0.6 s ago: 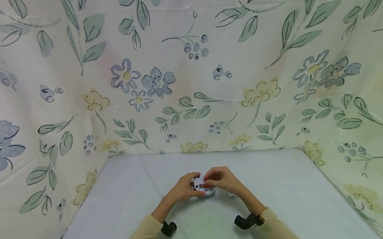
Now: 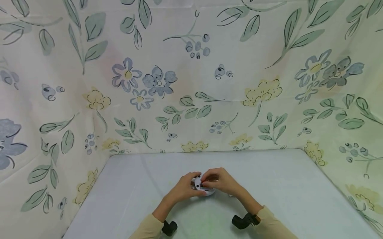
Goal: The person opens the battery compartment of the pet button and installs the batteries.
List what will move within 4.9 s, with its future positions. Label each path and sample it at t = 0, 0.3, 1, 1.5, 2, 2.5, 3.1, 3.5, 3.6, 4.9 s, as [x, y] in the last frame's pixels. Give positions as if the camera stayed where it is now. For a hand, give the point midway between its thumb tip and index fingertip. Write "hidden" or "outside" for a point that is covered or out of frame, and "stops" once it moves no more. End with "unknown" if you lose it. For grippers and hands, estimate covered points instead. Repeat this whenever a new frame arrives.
right hand: [202, 184] [200, 186] [199, 188] [203, 185] [204, 190] [204, 195] [207, 186] [219, 179] [222, 180] [234, 191]

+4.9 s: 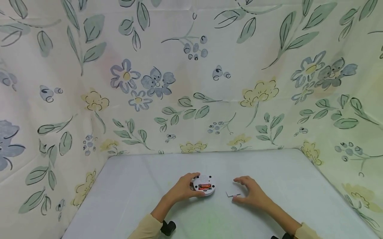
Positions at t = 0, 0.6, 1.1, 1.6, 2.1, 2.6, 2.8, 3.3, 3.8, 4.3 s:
white battery cover: [233, 193] [235, 191] [235, 184] [228, 181] [218, 183] [212, 184] [209, 185] [206, 185] stops
right hand: [233, 191] [235, 195] [235, 187] [227, 183] [217, 184] [211, 186] [208, 188] [206, 190] stops

